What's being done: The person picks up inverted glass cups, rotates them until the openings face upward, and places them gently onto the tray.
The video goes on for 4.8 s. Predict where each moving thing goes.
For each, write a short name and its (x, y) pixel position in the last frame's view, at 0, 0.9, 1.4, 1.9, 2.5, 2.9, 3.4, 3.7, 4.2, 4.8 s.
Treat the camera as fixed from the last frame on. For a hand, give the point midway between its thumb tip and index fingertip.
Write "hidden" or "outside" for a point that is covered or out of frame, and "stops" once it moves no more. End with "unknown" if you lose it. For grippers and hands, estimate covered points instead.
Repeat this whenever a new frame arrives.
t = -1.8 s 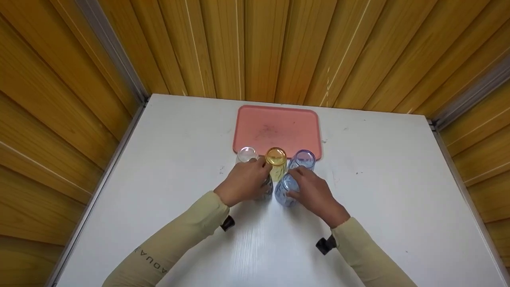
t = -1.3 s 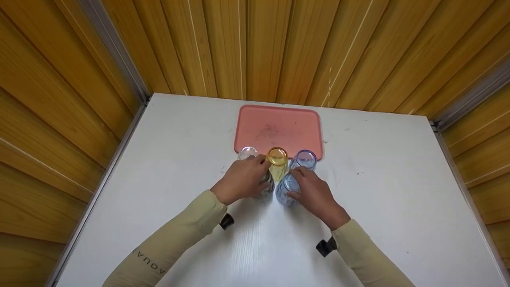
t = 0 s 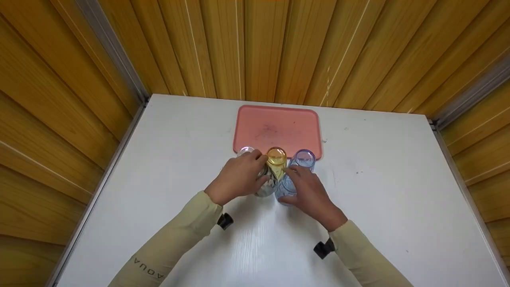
smoky gray glass cup: (265, 182) (267, 180) (268, 179) (271, 177) (272, 177) (272, 178) (272, 177) stops
left hand: (272, 173) (274, 167) (274, 164) (276, 163) (281, 176) (278, 182) (278, 180) stops
right hand: (285, 187) (277, 185) (278, 184) (281, 181) (283, 182) (283, 183) (283, 180) (283, 178) (285, 174) (286, 173)

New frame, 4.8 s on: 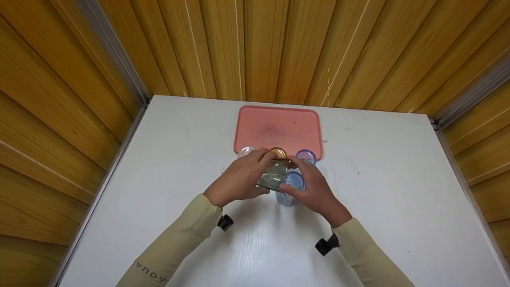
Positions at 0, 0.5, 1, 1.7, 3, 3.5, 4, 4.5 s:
smoky gray glass cup: (273, 175) (274, 175) (277, 174) (278, 175) (276, 170) (278, 168) (280, 167) (282, 166)
left hand: (279, 178) (282, 178) (288, 178) (290, 179) (284, 173) (285, 170) (287, 170) (290, 169)

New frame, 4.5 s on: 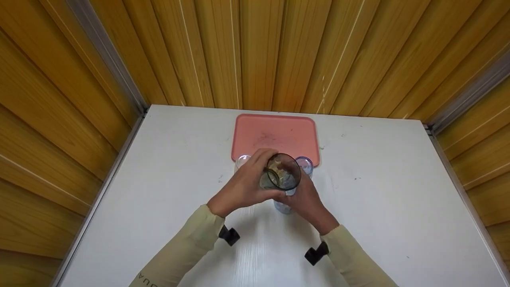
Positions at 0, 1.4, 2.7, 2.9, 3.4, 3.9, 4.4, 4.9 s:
smoky gray glass cup: (280, 173) (278, 176) (277, 175) (277, 174) (274, 172) (271, 168) (269, 160) (264, 151)
left hand: (287, 176) (294, 183) (291, 186) (291, 187) (284, 183) (280, 177) (277, 168) (275, 159)
right hand: (280, 179) (282, 180) (282, 181) (282, 180) (285, 181) (287, 189) (290, 192) (291, 192)

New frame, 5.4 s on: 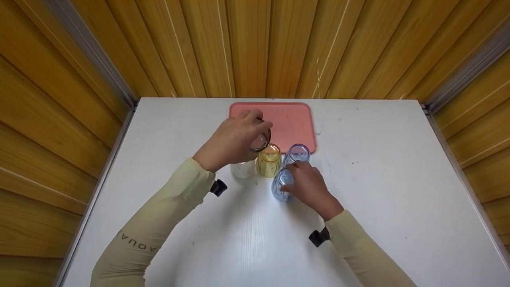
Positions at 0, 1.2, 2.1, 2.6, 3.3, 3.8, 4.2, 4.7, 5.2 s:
smoky gray glass cup: (257, 137) (253, 128) (252, 125) (247, 126) stops
left hand: (270, 144) (264, 133) (263, 130) (259, 127) (258, 127) (259, 130) stops

